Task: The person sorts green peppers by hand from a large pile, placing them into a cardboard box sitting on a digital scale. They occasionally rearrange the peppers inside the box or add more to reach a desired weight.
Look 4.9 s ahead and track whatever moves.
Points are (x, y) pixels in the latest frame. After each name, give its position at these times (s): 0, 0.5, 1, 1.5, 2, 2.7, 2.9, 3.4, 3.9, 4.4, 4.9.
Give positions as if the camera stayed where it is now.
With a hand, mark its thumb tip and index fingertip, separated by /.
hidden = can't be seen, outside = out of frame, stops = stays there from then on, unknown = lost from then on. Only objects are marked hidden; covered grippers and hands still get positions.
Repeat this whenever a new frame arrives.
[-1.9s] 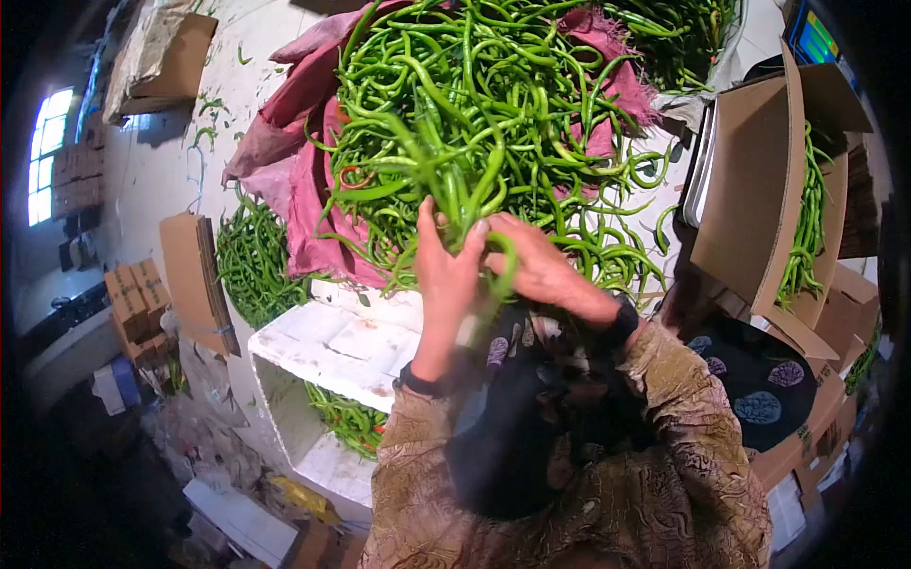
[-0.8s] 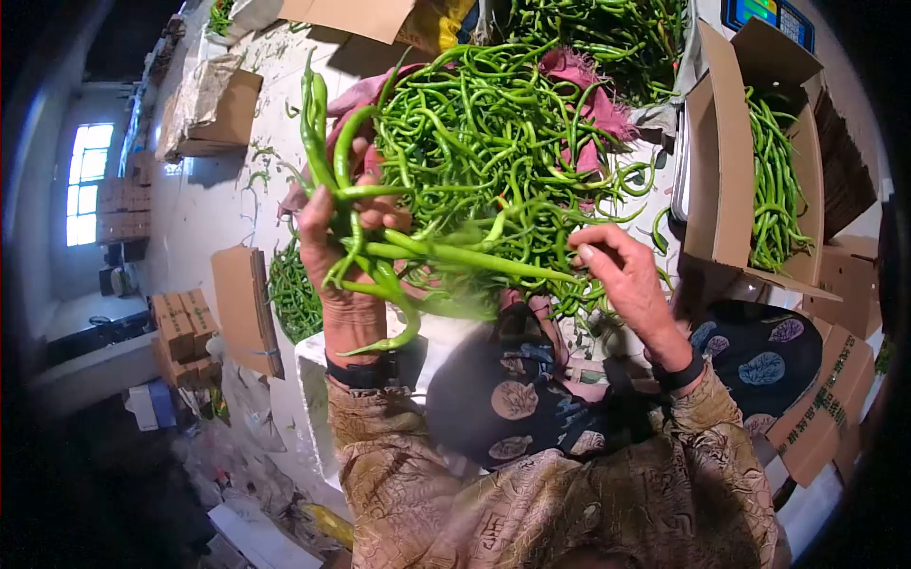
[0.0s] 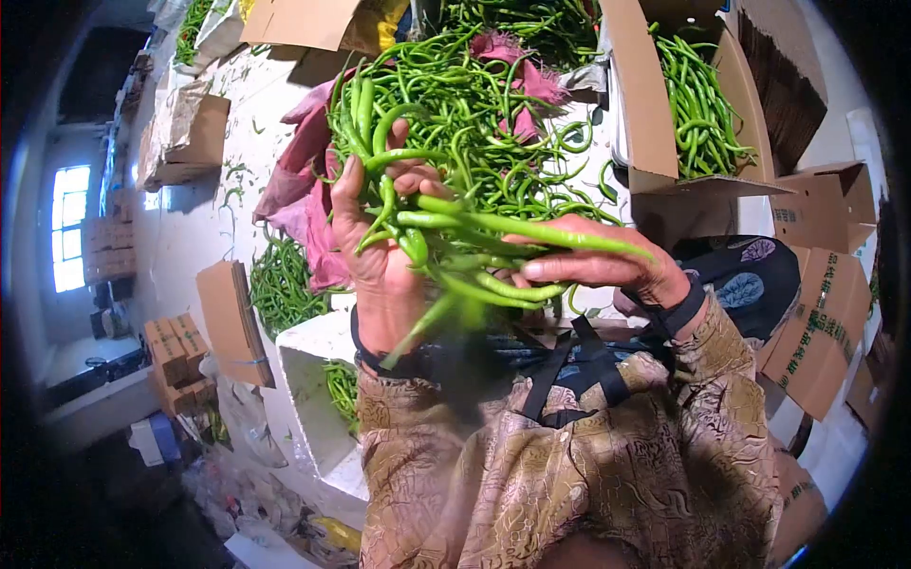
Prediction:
bunch of green peppers: (396, 199) (392, 187) (375, 190) (476, 162) (505, 177) (523, 167) (506, 170) (464, 169) (481, 152) (506, 145) (519, 183)
few long green peppers: (505, 270) (580, 271) (648, 208) (629, 205) (593, 257) (594, 201) (599, 198) (747, 152) (773, 73) (702, 76) hidden
left hand: (344, 161)/(399, 123) (338, 158)/(358, 139) (332, 165)/(347, 146) (500, 164)/(490, 140) (528, 172)/(524, 155) (554, 176)/(547, 161) (532, 177)/(525, 157) (487, 166)/(482, 142) (500, 156)/(493, 134) (516, 160)/(528, 134) (523, 180)/(546, 175)
right hand: (532, 280)/(494, 244) (584, 247)/(549, 256) (658, 188)/(639, 204) (654, 197)/(614, 196) (582, 227)/(560, 237) (557, 232)/(556, 187) (570, 230)/(562, 198) (760, 100)/(713, 73) (773, 29)/(758, 22) (630, 161)/(614, 165) (550, 170)/(531, 158)

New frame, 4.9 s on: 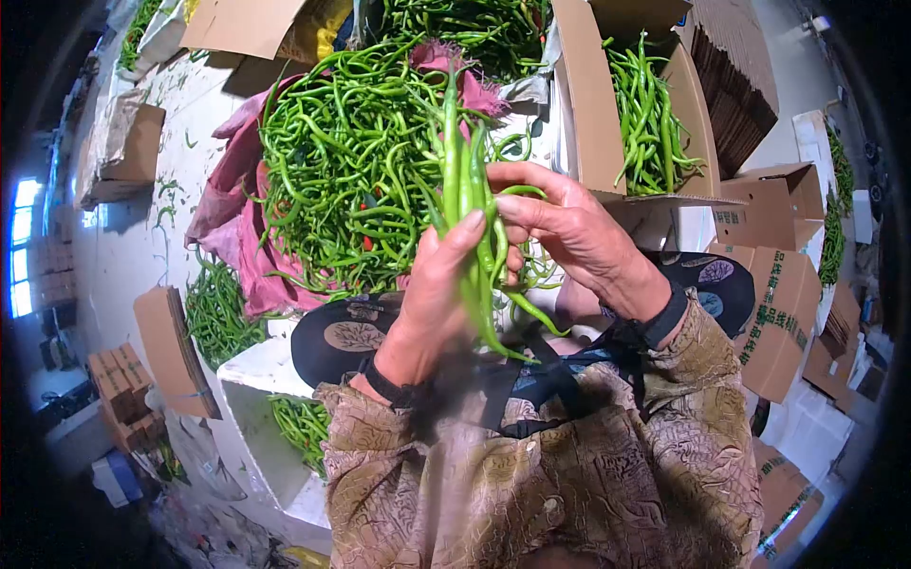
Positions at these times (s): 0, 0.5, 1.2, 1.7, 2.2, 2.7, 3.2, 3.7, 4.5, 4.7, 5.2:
bunch of green peppers: (470, 213) (487, 215) (506, 219) (498, 219) (493, 224) (466, 210) (438, 238) (481, 231) (500, 216) (507, 213) (510, 205)
pair of green peppers: hidden hidden (569, 183) (574, 202) (579, 240) (245, 495) (537, 180) (582, 206) (699, 213) (743, 204) (726, 108)
left hand: (474, 211)/(497, 202) (515, 229)/(518, 201) (530, 246)/(529, 232) (523, 237)/(520, 224) (519, 238)/(521, 231) (496, 224)/(488, 213) (471, 250)/(465, 227) (512, 250)/(516, 238) (521, 248)/(525, 240) (529, 247)/(532, 238) (532, 235)/(535, 228)
right hand: (507, 202)/(481, 185) (523, 215)/(505, 201) (567, 203)/(552, 184) (566, 226)/(553, 215) (571, 269)/(570, 256) (274, 519)/(294, 500) (493, 230)/(485, 223) (561, 204)/(555, 209) (690, 244)/(665, 264) (755, 212)/(718, 231) (732, 85)/(713, 87)

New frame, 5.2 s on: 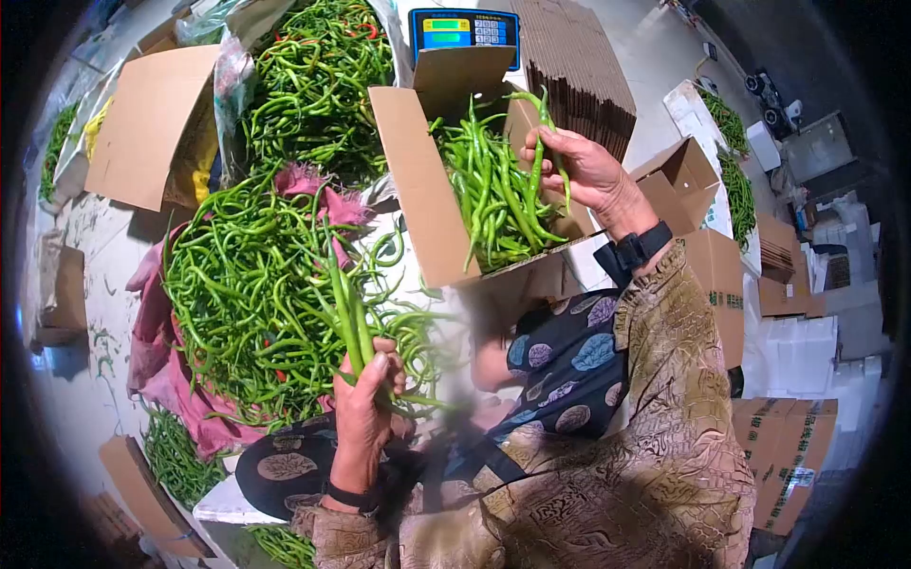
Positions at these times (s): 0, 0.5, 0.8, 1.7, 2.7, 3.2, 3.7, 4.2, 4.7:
bunch of green peppers: (356, 334) (369, 334) (398, 331) (406, 321) (449, 319) (556, 231) (560, 144) (480, 198) (477, 137)
pair of green peppers: (544, 156) (474, 195) hidden hidden hidden hidden hidden hidden hidden
left hand: (380, 357)/(387, 346) (368, 349)/(393, 337) (415, 371)/(424, 357) (355, 347)/(371, 333) (309, 350)/(327, 327) (347, 356)/(355, 333) (359, 348)/(365, 327) (468, 237)/(468, 151) (492, 169)/(488, 160)
right hand: (549, 126)/(530, 138) (479, 267)/(464, 261) (385, 351)/(376, 355) (382, 349)/(383, 331) (435, 325)/(396, 307) (559, 217)/(521, 194) (541, 110)/(534, 108) (505, 213)/(482, 192) (543, 126)/(542, 84)

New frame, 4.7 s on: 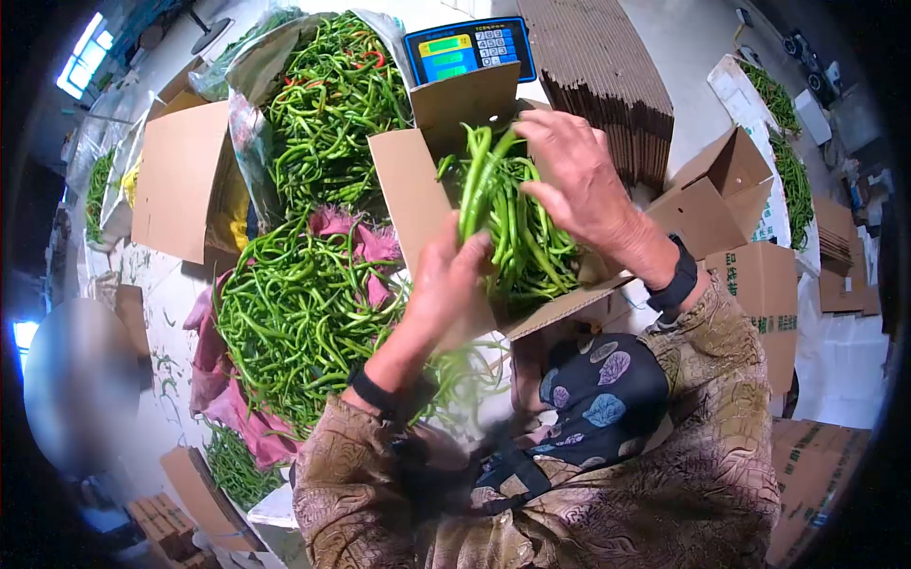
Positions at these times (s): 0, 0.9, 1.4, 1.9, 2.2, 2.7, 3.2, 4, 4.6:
handful of green peppers: hidden hidden hidden hidden hidden (232, 316) (241, 311) (245, 340) (181, 402)
left hand: (485, 236)/(485, 220) (383, 326)/(391, 296) (262, 437)/(259, 422) (258, 385)/(241, 382) (243, 385)/(241, 380) (242, 333)/(228, 305) (247, 324)/(245, 311) (233, 362)/(220, 340) (191, 427)/(169, 387)
right hand: (537, 179)/(526, 132) (517, 213)/(500, 179) (457, 367)/(440, 329) (354, 409)/(357, 398) (334, 390)/(337, 382) (347, 369)/(352, 364) (366, 384)/(367, 376) (384, 394)/(375, 390) (378, 410)/(373, 391)

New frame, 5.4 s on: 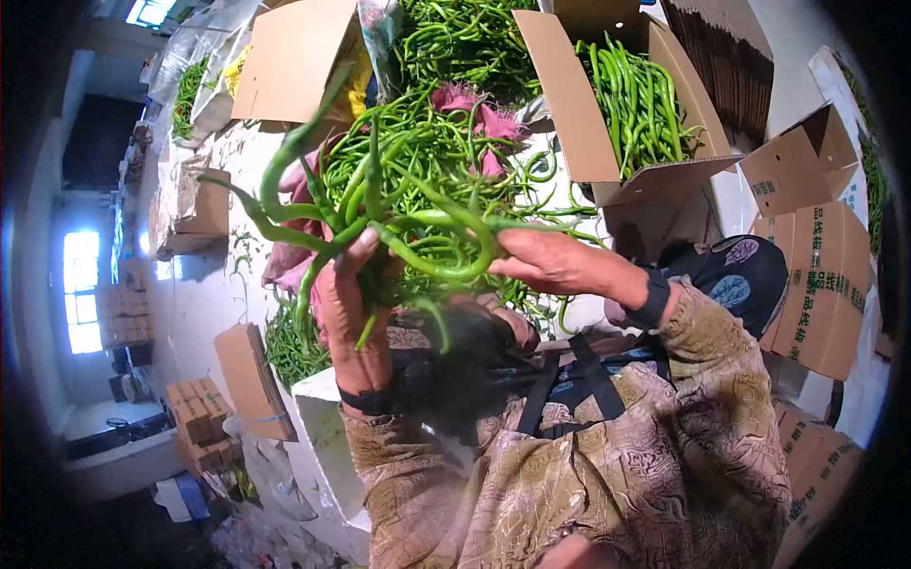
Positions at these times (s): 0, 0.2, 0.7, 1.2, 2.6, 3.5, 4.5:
handful of green peppers: (363, 220) (381, 214) (407, 214) (392, 231) (421, 213) (434, 207) (438, 211)
few curved green peppers: (491, 228) (522, 220) (524, 207) (555, 169) (636, 92) (644, 25) (650, 68)
left hand: (370, 228)/(358, 200) (384, 224)/(387, 206) (428, 224)/(420, 203) (409, 218)/(405, 202) (435, 213)/(426, 194) (447, 209)/(434, 192) (453, 210)/(437, 195)
right hand: (493, 276)/(480, 249) (524, 247)/(493, 213) (501, 201)/(483, 186) (566, 134)/(540, 146) (648, 91)/(655, 82) (653, 8)/(650, 13) (653, 144)/(647, 136)

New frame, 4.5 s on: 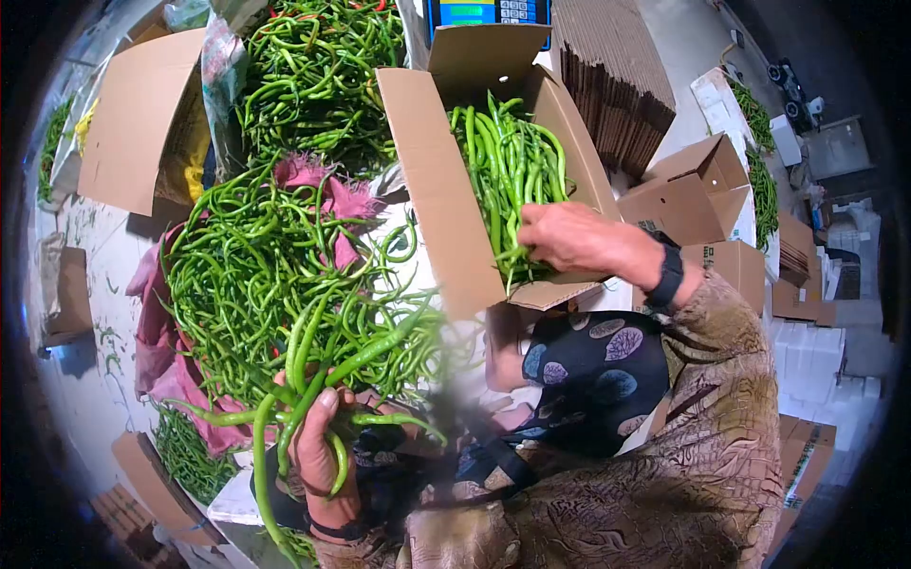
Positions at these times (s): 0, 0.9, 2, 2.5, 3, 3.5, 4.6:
handful of green peppers: (306, 391) (313, 372) (306, 406) (341, 434) (352, 429) (367, 424) (397, 422)
small bundle of green peppers: hidden hidden hidden (382, 385) (462, 361) (508, 387) (436, 367)
left hand: (324, 394)/(297, 362) (335, 382)/(307, 352) (335, 415)/(322, 379) (376, 444)/(389, 425) (373, 435)/(377, 411) (391, 428)/(391, 407) (411, 414)/(416, 402)
right hand: (544, 252)/(538, 242) (497, 116)/(486, 89) (485, 415)/(474, 398) (421, 437)/(385, 418) (500, 399)/(466, 381) (506, 415)/(501, 396) (416, 408)/(411, 385)

